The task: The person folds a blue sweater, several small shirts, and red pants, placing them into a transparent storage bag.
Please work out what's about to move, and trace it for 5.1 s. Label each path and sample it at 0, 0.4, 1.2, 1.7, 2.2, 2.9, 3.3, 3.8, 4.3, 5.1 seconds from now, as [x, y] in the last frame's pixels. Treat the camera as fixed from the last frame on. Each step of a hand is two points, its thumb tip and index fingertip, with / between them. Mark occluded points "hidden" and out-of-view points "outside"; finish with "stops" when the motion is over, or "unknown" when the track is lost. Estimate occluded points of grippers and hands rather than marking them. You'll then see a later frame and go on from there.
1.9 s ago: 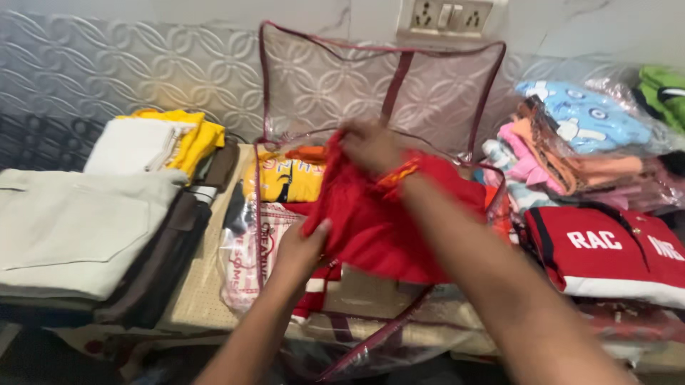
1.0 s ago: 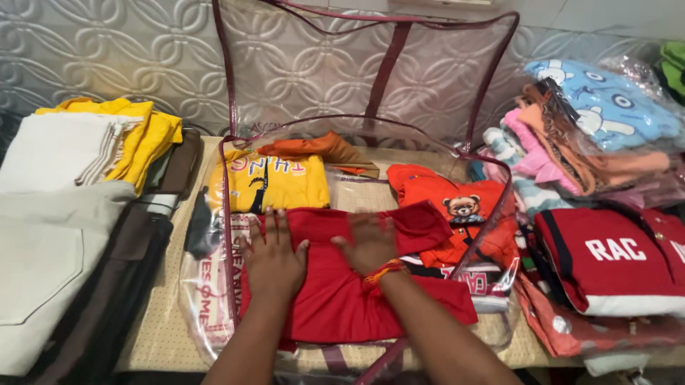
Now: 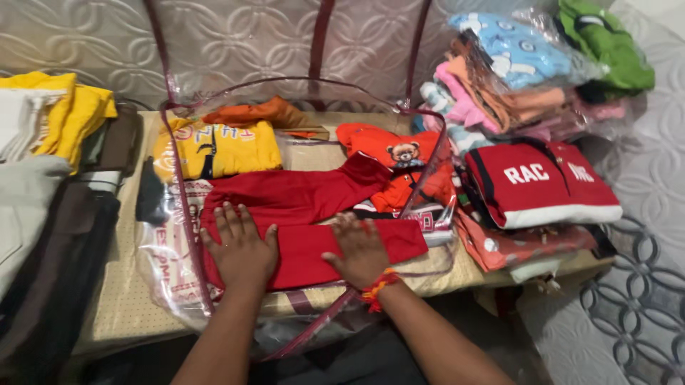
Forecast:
red pants: [300, 225] [304, 231] [291, 223] [297, 212] [314, 232] [307, 183] [306, 225] [286, 244] [340, 239] [300, 219]
left hand: [272, 225]/[238, 204] [236, 245]/[195, 233] [187, 264]/[187, 235] [220, 198]/[200, 200] [214, 222]/[193, 224] [206, 147]/[200, 141] [199, 210]/[210, 203] [219, 230]/[208, 210] [254, 245]/[233, 239] [265, 210]/[253, 196]
right hand: [325, 254]/[337, 219] [412, 239]/[441, 216] [398, 199]/[391, 192] [368, 173]/[379, 173] [416, 200]/[424, 199] [435, 136]/[437, 129] [401, 246]/[403, 241] [355, 247]/[359, 225] [419, 229]/[423, 217] [283, 165]/[278, 156]

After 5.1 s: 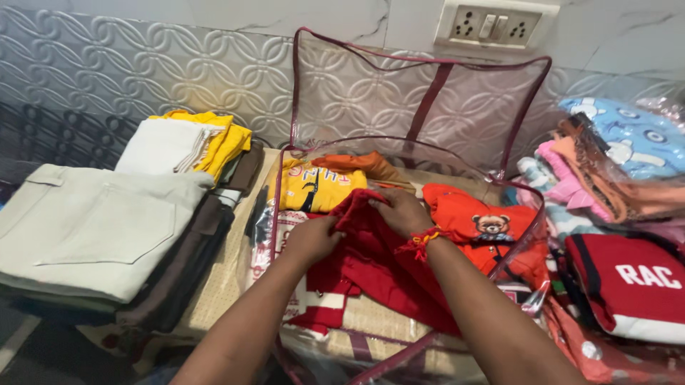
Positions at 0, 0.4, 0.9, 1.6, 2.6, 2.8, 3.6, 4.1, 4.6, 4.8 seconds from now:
red pants: [375, 257] [373, 281] [405, 294] [394, 291] [380, 284] [398, 280] [392, 277] [414, 276] [398, 292] [405, 288]
left hand: [345, 242]/[337, 227] [335, 254]/[313, 260] [315, 243]/[313, 242] [318, 257]/[308, 250] [376, 299]/[363, 257] [406, 304]/[392, 262] [376, 303]/[367, 270] [376, 255]/[342, 255] [369, 274]/[344, 266] [378, 268]/[352, 252]
right hand: [370, 204]/[367, 196] [353, 227]/[351, 218] [347, 287]/[339, 256] [330, 285]/[342, 252] [440, 279]/[463, 276] [472, 268]/[488, 267] [403, 257]/[419, 236] [383, 281]/[379, 258] [412, 279]/[428, 262] [418, 294]/[444, 289]

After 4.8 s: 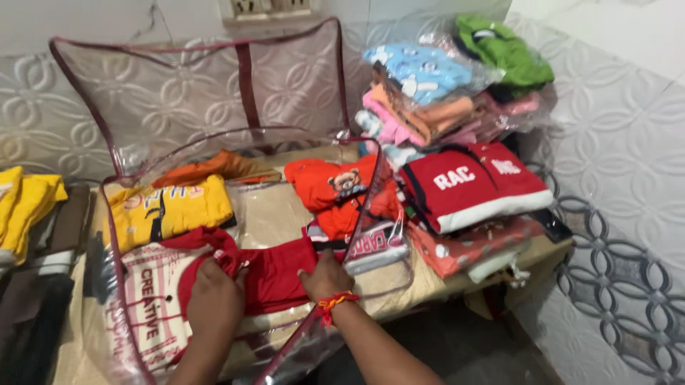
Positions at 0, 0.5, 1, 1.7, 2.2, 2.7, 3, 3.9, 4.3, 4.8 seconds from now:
red pants: [278, 276] [426, 138] [492, 166] [467, 162] [458, 172] stops
orange teddy bear hoodie: [337, 182] [337, 182] [337, 182] [337, 182] [337, 182] [337, 182] [337, 182] [337, 182] [309, 189] [279, 166]
transparent storage bag with maroon trim: [257, 203] [257, 203] [257, 203] [257, 203] [257, 203] [261, 208] [234, 224] [149, 235] [41, 248] [41, 248]
left hand: [247, 269]/[212, 266] [379, 143]/[353, 141] [487, 174]/[490, 146] [467, 192]/[443, 147] [465, 200]/[438, 156] [341, 287]/[310, 286] [331, 372]/[326, 347] [272, 333]/[258, 350] [238, 303]/[232, 282] [219, 281]/[206, 272]
right hand: [300, 273]/[323, 256] [477, 127]/[482, 118] [504, 162]/[502, 147] [464, 160]/[469, 143] [468, 169]/[471, 152] [478, 154]/[482, 134] [305, 288]/[302, 279] [361, 271]/[384, 267] [335, 215]/[318, 190] [294, 129]/[305, 150]

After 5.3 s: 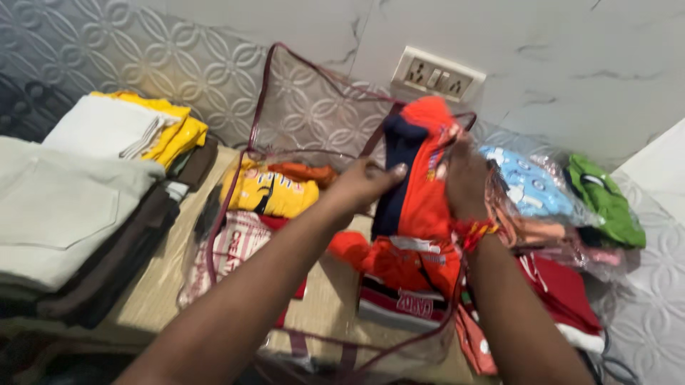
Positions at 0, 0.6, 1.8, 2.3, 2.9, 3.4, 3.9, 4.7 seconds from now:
orange teddy bear hoodie: [420, 176] [386, 215] [446, 136] [327, 258] [304, 271] [312, 273] [316, 284] [330, 215]
left hand: [403, 172]/[377, 172] [436, 131]/[469, 111] [363, 127]/[371, 106] [362, 338]/[356, 366] [279, 380]/[268, 339] [256, 356]/[255, 358] [290, 270]/[286, 264] [282, 170]/[281, 152]
right hand: [462, 135]/[450, 163] [458, 191]/[462, 166] unknown

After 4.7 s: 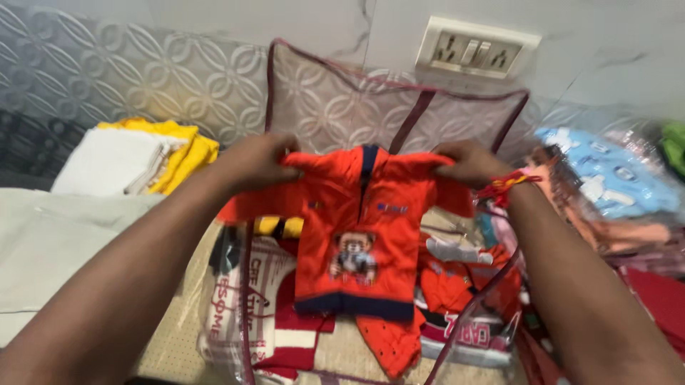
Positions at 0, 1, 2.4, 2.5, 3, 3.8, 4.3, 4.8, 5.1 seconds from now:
orange teddy bear hoodie: [359, 219] [357, 292] [348, 298] [357, 306] [357, 306] [363, 297] [363, 301] [339, 300] [342, 281]
left hand: [297, 178]/[295, 156] [377, 351]/[368, 315] [329, 320]/[318, 319] [295, 311]/[281, 291] [232, 318]/[228, 322] [371, 355]/[355, 306] outside [342, 378]/[345, 345] [341, 325]/[330, 307]
right hand: [436, 177]/[429, 165] [486, 308]/[515, 309] [363, 332]/[383, 293] [380, 326]/[400, 288] [307, 297]/[296, 279] [372, 328]/[386, 294] outside [388, 354]/[388, 329] [352, 292]/[362, 277]

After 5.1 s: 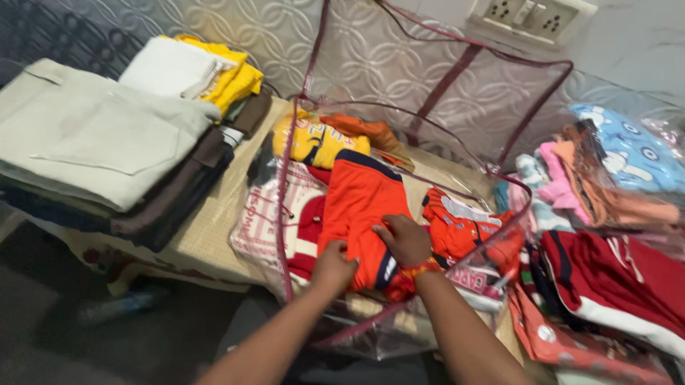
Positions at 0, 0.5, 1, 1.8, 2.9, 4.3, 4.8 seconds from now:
orange teddy bear hoodie: [364, 219] [375, 217] [377, 238] [379, 236] [386, 251] [516, 240] [622, 272]
left hand: [358, 257]/[349, 242] [382, 254]/[382, 230] [353, 162]/[333, 147] [345, 175]/[343, 154] [344, 244]/[350, 247] [481, 218]/[474, 218] [595, 257]/[577, 256]
right hand: [373, 228]/[382, 218] [374, 249]/[392, 230] [418, 180]/[421, 180] [414, 181]/[412, 179] [439, 250]/[430, 247] [596, 276]/[581, 268] outside

